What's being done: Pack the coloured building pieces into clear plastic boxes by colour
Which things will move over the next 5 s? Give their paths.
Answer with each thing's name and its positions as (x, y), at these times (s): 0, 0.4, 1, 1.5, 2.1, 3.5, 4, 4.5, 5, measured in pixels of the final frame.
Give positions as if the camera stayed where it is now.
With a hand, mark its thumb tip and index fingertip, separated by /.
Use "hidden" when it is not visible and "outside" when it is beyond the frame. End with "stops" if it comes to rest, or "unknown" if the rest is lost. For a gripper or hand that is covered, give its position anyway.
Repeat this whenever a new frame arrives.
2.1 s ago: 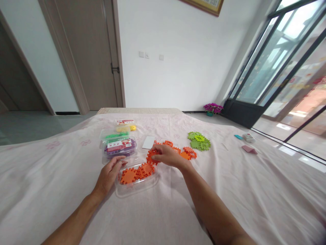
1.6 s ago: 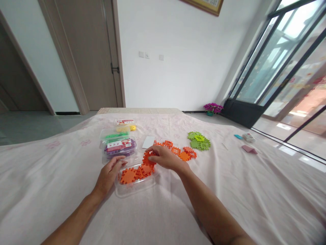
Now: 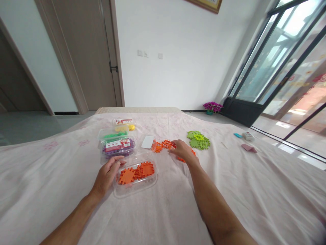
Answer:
orange lattice building piece: (174, 149) (173, 147) (171, 144) (150, 149) (127, 172) stops
pale orange square piece: (187, 149) (187, 149) (187, 149) (187, 149) (187, 149) (174, 155) (174, 156) (174, 156) (175, 148)
orange four-pane window piece: (191, 153) (191, 153) (191, 153) (191, 153) (191, 153) (175, 159) stops
bright orange square piece: (181, 159) (181, 159) (181, 159) (181, 159) (181, 159) (172, 165) (170, 171) stops
right hand: (171, 150)/(172, 145) (170, 144)/(170, 140) (170, 144)/(171, 142) (149, 150)/(152, 151) (157, 143)/(155, 140) (173, 147)/(171, 145) (170, 154)/(171, 147) (173, 156)/(172, 154) (175, 147)/(172, 144)

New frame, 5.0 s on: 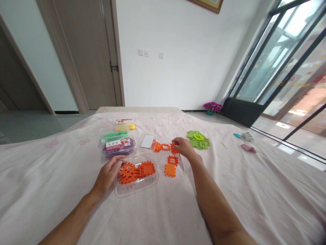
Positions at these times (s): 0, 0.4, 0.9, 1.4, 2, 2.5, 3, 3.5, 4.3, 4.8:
pale orange square piece: (175, 148) (172, 147) (144, 155) (130, 175) stops
orange four-pane window piece: (173, 160) (173, 160) (173, 160) (173, 160) (173, 161) (173, 162) (172, 159) (167, 150) (149, 156) (146, 156)
right hand: (175, 147)/(172, 143) (172, 147)/(169, 146) (144, 154)/(140, 152) (145, 166)/(140, 163) (153, 156)/(148, 151) (172, 166)/(167, 159) (175, 166)/(171, 155) (169, 150)/(167, 150) (153, 154)/(147, 154) (151, 155)/(147, 155)

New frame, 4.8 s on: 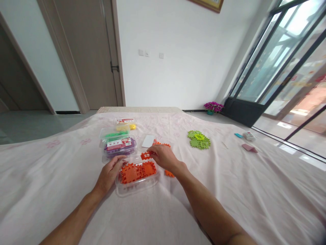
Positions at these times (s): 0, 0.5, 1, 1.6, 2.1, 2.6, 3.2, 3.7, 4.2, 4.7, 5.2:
orange four-pane window piece: (147, 156) (143, 160) (143, 165) (143, 165) (143, 165) (143, 165) hidden hidden hidden hidden hidden
bright orange square piece: (169, 174) (169, 174) (169, 174) (171, 172) (161, 150) (152, 151) (146, 156) (145, 158) (142, 161) (138, 162) (138, 162)
right hand: (152, 155)/(147, 154) (150, 157)/(145, 157) (161, 149)/(156, 150) (170, 176)/(167, 165) (165, 148)/(161, 149) (158, 149)/(153, 149) (150, 153)/(147, 154) (149, 156)/(146, 157) (150, 156)/(144, 155) (149, 157)/(145, 158) (153, 155)/(146, 155)

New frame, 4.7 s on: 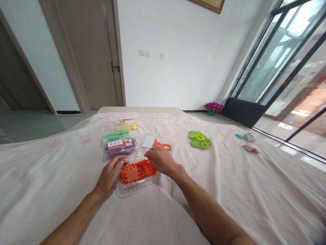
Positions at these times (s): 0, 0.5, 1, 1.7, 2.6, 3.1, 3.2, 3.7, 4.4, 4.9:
orange open frame piece: (167, 147) (167, 147) (164, 148) (155, 149) (144, 153) (145, 160) (146, 164) stops
orange solid square piece: (159, 148) (159, 148) (159, 148) (152, 147) hidden hidden hidden (155, 147) stops
right hand: (150, 157)/(145, 158) (153, 155)/(147, 156) (161, 155)/(160, 150) (156, 153)/(155, 154) (150, 155)/(148, 153) (154, 159)/(146, 157) (154, 158)/(146, 157) (144, 163)/(144, 167) (144, 165)/(141, 163) (144, 164)/(142, 164)

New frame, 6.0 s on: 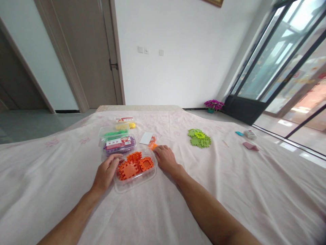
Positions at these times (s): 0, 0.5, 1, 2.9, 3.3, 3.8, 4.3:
orange arch window piece: hidden hidden (160, 150) (149, 158) (147, 161) stops
right hand: (156, 154)/(154, 153) (158, 151)/(157, 151) (164, 147)/(159, 142) (156, 155)/(148, 147) (150, 152)/(145, 147) (150, 162)/(145, 149) (155, 147)/(152, 145)

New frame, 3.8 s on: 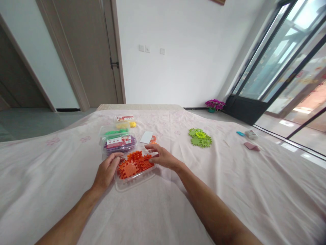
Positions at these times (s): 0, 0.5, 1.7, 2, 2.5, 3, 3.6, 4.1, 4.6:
clear lid with white label: (153, 140) (153, 140) (150, 137) (151, 138) (155, 141) (154, 143) (157, 144) (160, 145) hidden
right hand: (151, 161)/(145, 148) (156, 147)/(152, 144) (150, 144)/(149, 141) (150, 147)/(150, 144) (148, 147)/(152, 145) (153, 144)/(154, 141) (160, 146)/(157, 141) (166, 145)/(165, 138) unknown

